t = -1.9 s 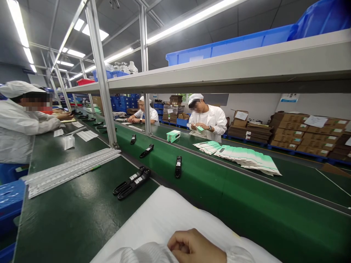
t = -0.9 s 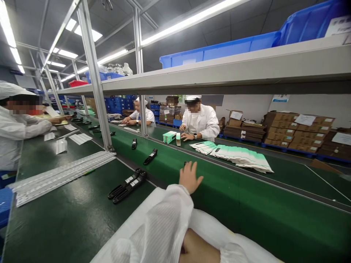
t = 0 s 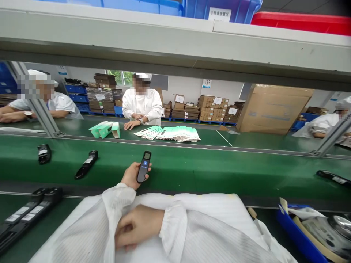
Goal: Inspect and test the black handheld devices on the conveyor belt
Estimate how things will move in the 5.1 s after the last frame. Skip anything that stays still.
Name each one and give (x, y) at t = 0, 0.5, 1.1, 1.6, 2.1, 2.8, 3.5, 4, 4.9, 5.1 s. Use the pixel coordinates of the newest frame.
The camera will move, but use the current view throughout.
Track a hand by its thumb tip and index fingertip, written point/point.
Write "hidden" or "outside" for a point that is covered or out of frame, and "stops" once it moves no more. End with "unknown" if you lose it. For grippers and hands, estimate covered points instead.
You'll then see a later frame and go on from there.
black handheld device: (144, 167) (132, 173) (145, 171) (149, 174) (153, 178) (167, 168) (209, 184) stops
black handheld device: (86, 165) (86, 165) (86, 165) (86, 165) (136, 167) (153, 171) (158, 166) (156, 176) (177, 181) (185, 182)
black handheld device: (44, 153) (44, 153) (44, 153) (44, 153) (44, 153) (44, 153) (44, 153) (44, 153) (109, 168) (111, 170)
left hand: (141, 164)/(148, 161) (144, 160)/(156, 164) (160, 169)/(159, 161) (137, 166)/(134, 156) (132, 167)/(138, 164) (150, 165)/(159, 165) (160, 168)/(157, 160) (144, 165)/(145, 166) (129, 171)/(122, 164) (130, 174)/(124, 170)
right hand: (112, 249)/(113, 248) (163, 164)/(162, 171) (161, 167)/(160, 162) (166, 163)/(163, 165) (166, 164)/(162, 168) (173, 168)/(172, 161) (165, 163)/(160, 164) (165, 164)/(160, 169) (164, 171)/(161, 168) (163, 172)/(160, 169)

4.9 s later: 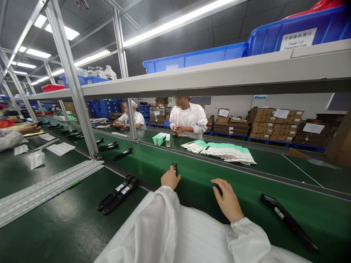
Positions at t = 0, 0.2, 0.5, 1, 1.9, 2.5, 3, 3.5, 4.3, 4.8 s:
black handheld device: (260, 206) (272, 211) (295, 219) (295, 219) (295, 219) (295, 219) (295, 219) hidden hidden hidden
black handheld device: (175, 169) (177, 172) (186, 174) (197, 177) (218, 184) (215, 184) (218, 196) stops
black handheld device: (122, 153) (122, 153) (122, 153) (122, 153) (122, 153) (122, 153) (122, 153) (122, 153) (122, 153) (165, 169)
left hand: (181, 176)/(176, 168) (182, 179)/(177, 174) (184, 168)/(190, 173) (196, 171)/(205, 173) (190, 171)/(195, 172) (195, 175)/(196, 175) (197, 178)/(198, 178) (208, 194)/(211, 195) (199, 186)/(200, 184) (172, 175)/(172, 169)
right hand: (215, 187)/(211, 182) (214, 187)/(210, 183) (211, 186)/(209, 186) (212, 184)/(210, 184) (218, 179)/(212, 179) (213, 188)/(213, 188) (205, 193)/(202, 195) (193, 210)/(194, 219) (191, 209)/(192, 219) (191, 208)/(191, 217)

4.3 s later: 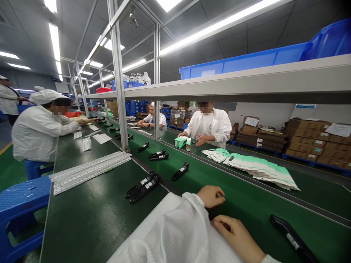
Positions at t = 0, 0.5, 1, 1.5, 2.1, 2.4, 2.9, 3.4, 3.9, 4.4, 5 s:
black handheld device: (180, 172) (194, 172) (241, 185) (280, 186) (276, 201) (262, 212) (255, 205) outside stops
black handheld device: (159, 157) (159, 157) (159, 157) (159, 157) (159, 157) (159, 157) (159, 157) (209, 176) (245, 186) (263, 186) (258, 201)
black handheld device: (156, 154) (156, 154) (156, 154) (156, 154) (156, 154) (156, 154) (156, 154) (156, 154) (156, 154) (156, 154) (216, 180)
left hand: (222, 198)/(224, 196) (192, 178)/(192, 173) (217, 177)/(227, 183) (240, 199)/(234, 181) (221, 182)/(223, 185) (220, 189)/(221, 190) (210, 185)/(211, 181) (201, 180)/(201, 179) (220, 178)/(231, 185) (242, 198)/(236, 184) (212, 187)/(212, 175)
right hand: (214, 221)/(214, 232) (214, 220)/(213, 229) (236, 200)/(230, 203) (254, 192)/(237, 186) (252, 193)/(240, 191) (246, 199)/(241, 205) (248, 205)/(248, 196) (239, 204)/(235, 200) (245, 198)/(240, 197) (253, 192)/(239, 188) (250, 194)/(239, 194)

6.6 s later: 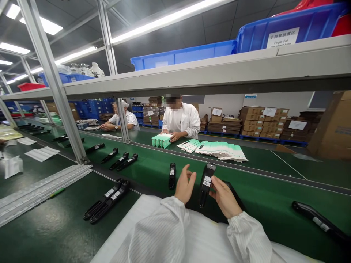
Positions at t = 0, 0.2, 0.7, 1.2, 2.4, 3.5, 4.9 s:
black handheld device: (206, 185) (206, 186) (209, 184) hidden (324, 222) stops
black handheld device: (172, 176) (175, 172) (193, 182) (199, 174) (204, 188) (274, 216) (274, 216)
black handheld device: (127, 162) (127, 162) (127, 162) (127, 162) (127, 162) (182, 177) (208, 194)
black handheld device: (119, 161) (119, 161) (119, 161) (119, 161) (119, 161) (119, 161) (181, 177)
right hand: (212, 177)/(206, 179) (211, 177)/(206, 178) (208, 187)/(207, 188) (211, 179)/(205, 177) (207, 192)/(206, 184) (204, 185)/(203, 181) (210, 179)/(205, 186)

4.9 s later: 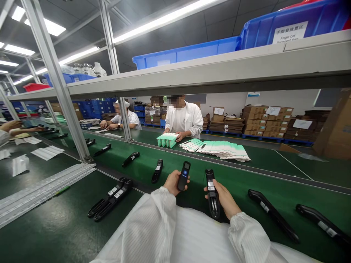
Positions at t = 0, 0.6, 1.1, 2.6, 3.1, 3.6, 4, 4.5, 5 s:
black handheld device: (212, 194) (250, 205) (315, 223) stops
black handheld device: (184, 176) (199, 171) (208, 185) hidden (305, 225) stops
black handheld device: (157, 171) (157, 171) (157, 171) (207, 176) (205, 187) (206, 191) (212, 186) (226, 194) (255, 209)
black handheld device: (131, 159) (131, 159) (131, 159) (131, 159) (159, 165) (181, 172) (195, 181) (203, 175) (204, 186)
left hand: (182, 172)/(187, 175) (203, 179)/(199, 173) (194, 176)/(190, 168) (206, 181)/(203, 173) (164, 175)/(161, 168) (179, 172)/(183, 171) (194, 171)/(204, 177) (208, 185)/(202, 171) (186, 168)/(193, 173)
right hand: (212, 178)/(207, 185) (212, 180)/(210, 176) (214, 177)/(207, 177) (213, 177)/(206, 176) (212, 178)/(206, 180) (209, 180)/(205, 184) (213, 191)/(212, 182) (212, 176)/(204, 174) (211, 178)/(203, 180)

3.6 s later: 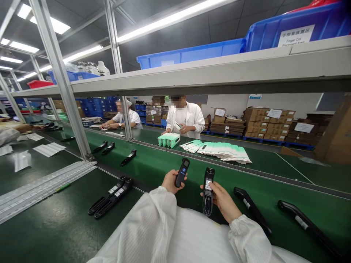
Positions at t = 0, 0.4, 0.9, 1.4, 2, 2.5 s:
black handheld device: (208, 191) (213, 187) (228, 195) (257, 211) stops
black handheld device: (182, 172) (198, 181) (206, 176) (207, 187) (211, 192) (210, 187)
left hand: (180, 172)/(184, 171) (195, 172)/(205, 178) (209, 186)/(203, 172) (187, 169)/(193, 174) (187, 170)/(192, 175) (195, 176)/(195, 177)
right hand: (210, 181)/(206, 184) (214, 192)/(213, 183) (213, 177)/(204, 175) (212, 179)/(204, 181) (211, 180)/(206, 186) (210, 190)/(208, 182)

